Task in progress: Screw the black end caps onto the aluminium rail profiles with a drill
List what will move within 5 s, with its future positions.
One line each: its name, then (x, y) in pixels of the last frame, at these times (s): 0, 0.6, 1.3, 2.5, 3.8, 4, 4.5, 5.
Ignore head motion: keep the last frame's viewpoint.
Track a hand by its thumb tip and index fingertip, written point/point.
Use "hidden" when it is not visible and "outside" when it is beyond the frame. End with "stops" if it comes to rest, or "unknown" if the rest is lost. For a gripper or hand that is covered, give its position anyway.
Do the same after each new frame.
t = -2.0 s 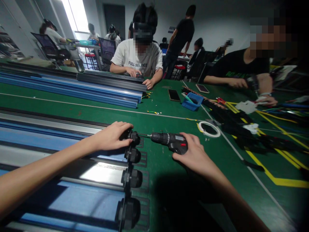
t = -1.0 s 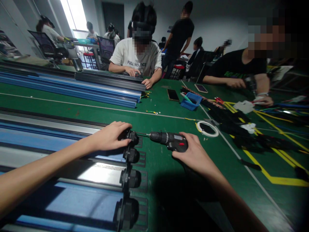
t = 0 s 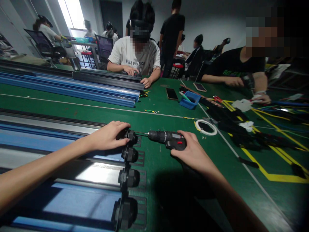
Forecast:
black cordless drill: (174, 140) (174, 140) (174, 140) (173, 140) (180, 142) (181, 141) stops
right hand: (174, 149)/(177, 132) (174, 149)/(177, 132) (174, 149)/(176, 133) (173, 150)/(174, 134) (174, 149)/(183, 134) (174, 143)/(177, 130) (137, 142)/(137, 141) (143, 127)/(141, 127)

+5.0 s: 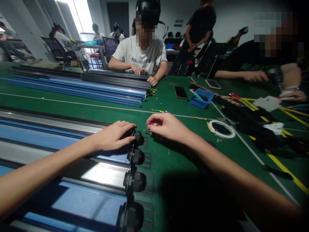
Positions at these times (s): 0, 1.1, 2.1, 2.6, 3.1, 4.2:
black cordless drill: (196, 144) (196, 144) (196, 144) (191, 150) (202, 162) (202, 161)
left hand: (135, 138)/(139, 127) (131, 132)/(138, 128) (129, 129)/(135, 126) (127, 133)/(131, 127) (132, 144)/(128, 143) (134, 141)/(130, 142)
right hand: (149, 127)/(147, 127) (144, 132)/(143, 131) (155, 118)/(155, 119) (179, 149)/(185, 132) (193, 160)/(194, 140) (198, 171)/(193, 149)

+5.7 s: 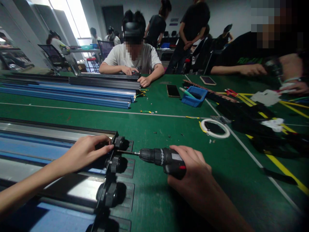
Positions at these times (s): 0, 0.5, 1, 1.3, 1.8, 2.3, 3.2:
black cordless drill: (173, 162) (172, 161) (169, 161) (167, 162) (167, 161) (166, 162) (163, 166)
right hand: (175, 171)/(170, 148) (174, 172)/(169, 149) (171, 170)/(167, 148) (168, 172)/(165, 146) (172, 172)/(166, 146) (170, 171)/(165, 147) (168, 171)/(164, 146)

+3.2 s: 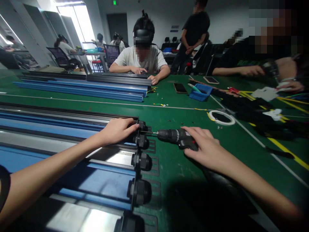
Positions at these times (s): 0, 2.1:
black cordless drill: (186, 139) (235, 160)
left hand: (139, 125)/(132, 129) (122, 118)/(121, 118)
right hand: (187, 147)/(182, 129) (178, 194)/(182, 194)

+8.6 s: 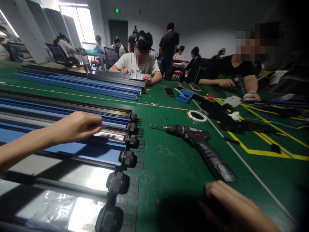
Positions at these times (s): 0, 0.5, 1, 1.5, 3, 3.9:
black end cap with cable gland: hidden (170, 109) (161, 113) (174, 108) (179, 116) (159, 107)
right hand: (202, 203)/(206, 201) (166, 101)/(171, 102) (156, 110)/(160, 109) (168, 106)/(170, 107) (178, 106)/(178, 109) (154, 105)/(156, 100)

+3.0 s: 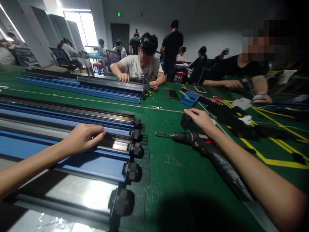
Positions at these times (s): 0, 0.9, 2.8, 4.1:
black end cap with cable gland: (186, 121) (165, 112) (147, 119) (147, 119)
right hand: (185, 111)/(184, 113) (160, 111)/(162, 104) (162, 114)/(160, 115) (183, 120)/(188, 125)

